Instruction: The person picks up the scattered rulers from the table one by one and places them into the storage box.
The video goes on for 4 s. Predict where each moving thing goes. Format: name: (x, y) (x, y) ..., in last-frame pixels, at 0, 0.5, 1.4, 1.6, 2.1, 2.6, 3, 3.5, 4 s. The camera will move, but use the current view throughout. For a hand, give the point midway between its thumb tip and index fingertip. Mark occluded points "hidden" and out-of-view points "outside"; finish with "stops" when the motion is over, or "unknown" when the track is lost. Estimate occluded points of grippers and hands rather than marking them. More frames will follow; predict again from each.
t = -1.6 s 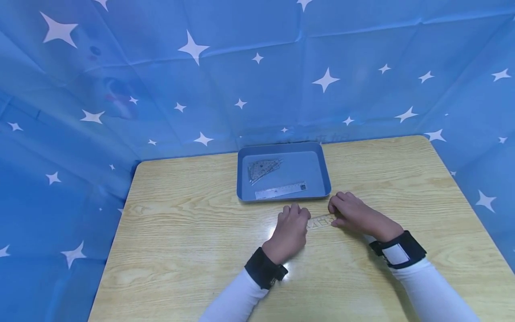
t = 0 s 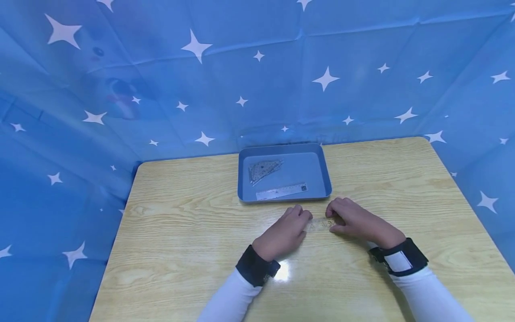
clear plastic stencil ruler: (317, 224) (315, 220) (298, 197) (295, 194) (291, 186) (288, 185) (285, 185) stops
left hand: (305, 223) (300, 215) (282, 198) (280, 195) (274, 187) (274, 186) (274, 185) stops
right hand: (328, 222) (325, 218) (307, 197) (305, 194) (301, 185) (299, 182) (297, 181) stops

